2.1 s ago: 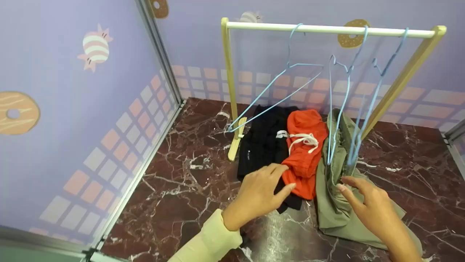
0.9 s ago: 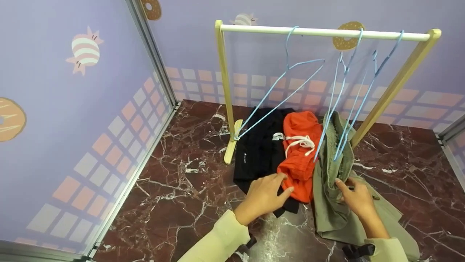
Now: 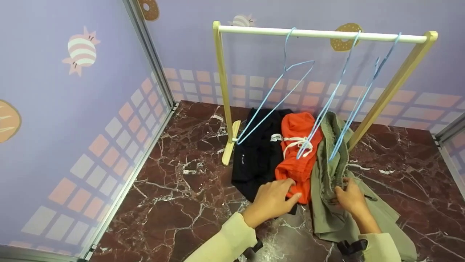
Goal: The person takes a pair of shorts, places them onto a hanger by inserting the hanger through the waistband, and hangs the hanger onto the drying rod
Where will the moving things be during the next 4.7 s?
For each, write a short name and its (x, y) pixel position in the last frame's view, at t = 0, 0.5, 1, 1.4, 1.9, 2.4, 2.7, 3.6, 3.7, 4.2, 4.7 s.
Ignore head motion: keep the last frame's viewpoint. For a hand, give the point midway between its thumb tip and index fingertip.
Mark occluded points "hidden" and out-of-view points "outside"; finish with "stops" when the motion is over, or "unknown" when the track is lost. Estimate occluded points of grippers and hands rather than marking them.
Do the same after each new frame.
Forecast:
olive green shorts: (336, 191) (337, 186) (337, 186) (338, 185) (343, 186) (347, 190) (348, 193) (345, 195) (344, 196) (343, 197) (340, 197)
left hand: (296, 187) (299, 189) (308, 189) (315, 188) (321, 187) (321, 182) (322, 181) (312, 177) (312, 174) (305, 167) (300, 162)
right hand: (336, 179) (330, 182) (330, 182) (329, 186) (326, 189) (324, 190) (324, 194) (331, 211) (334, 215) (348, 225) (367, 231)

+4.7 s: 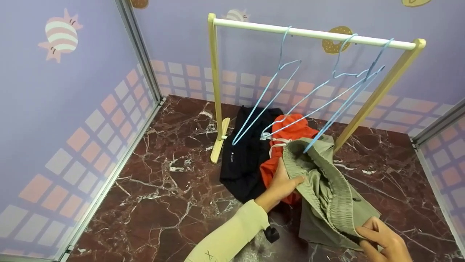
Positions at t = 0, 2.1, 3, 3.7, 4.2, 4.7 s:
olive green shorts: (330, 196) (339, 214) (329, 207) (326, 207) (322, 206) (317, 205)
left hand: (290, 162) (293, 174) (281, 170) (278, 163) (272, 167) (271, 168)
right hand: (353, 229) (399, 218) (382, 211) (374, 210) (362, 204) (354, 201)

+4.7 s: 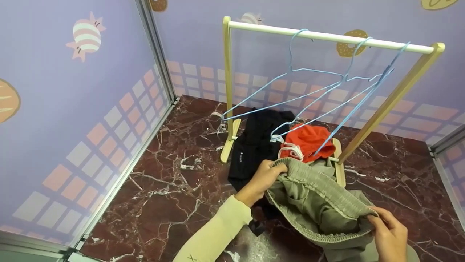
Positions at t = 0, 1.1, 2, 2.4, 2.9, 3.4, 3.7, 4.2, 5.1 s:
olive green shorts: (325, 209) (319, 210) (318, 210) (317, 213) (316, 214) (313, 214) (313, 214) stops
left hand: (280, 169) (286, 168) (270, 171) (275, 174) (281, 174) stops
right hand: (364, 206) (357, 204) (360, 206) (350, 208) (350, 186) (344, 164) (339, 154) (330, 140) (329, 132)

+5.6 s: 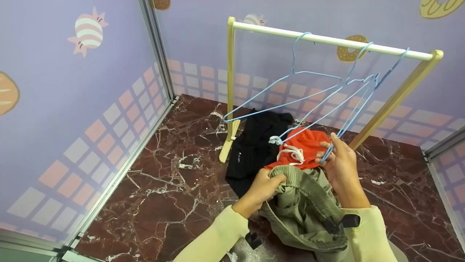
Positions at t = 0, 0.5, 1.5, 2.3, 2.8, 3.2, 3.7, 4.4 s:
blue wire hanger: (362, 105) (365, 104) (362, 101) (366, 108) (371, 111) (370, 119) (368, 126) (364, 136)
right hand: (327, 133) (331, 132) (334, 139) (338, 148) (343, 153) (348, 160) (350, 168) (348, 177)

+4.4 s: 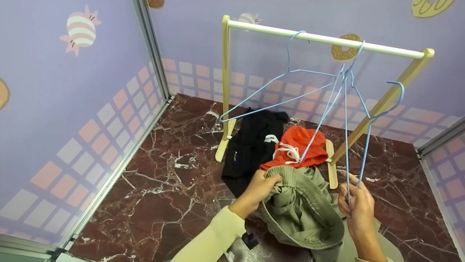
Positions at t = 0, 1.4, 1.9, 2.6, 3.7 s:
blue wire hanger: (358, 134) (355, 149) (354, 159) (351, 170) (341, 187)
left hand: (276, 177) (274, 174) (277, 165) (274, 164) (267, 161)
right hand: (343, 175) (348, 186) (352, 196) (355, 212) (357, 228)

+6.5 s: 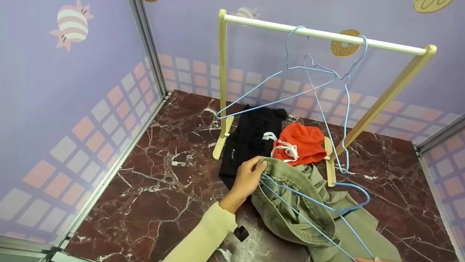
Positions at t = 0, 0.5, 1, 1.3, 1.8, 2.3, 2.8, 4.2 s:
blue wire hanger: hidden hidden (306, 211) (303, 205) (299, 204) (298, 205) (297, 205) (302, 209)
left hand: (265, 157) (270, 162) (272, 166) (274, 168) (279, 172) (283, 174) (287, 179) (294, 198)

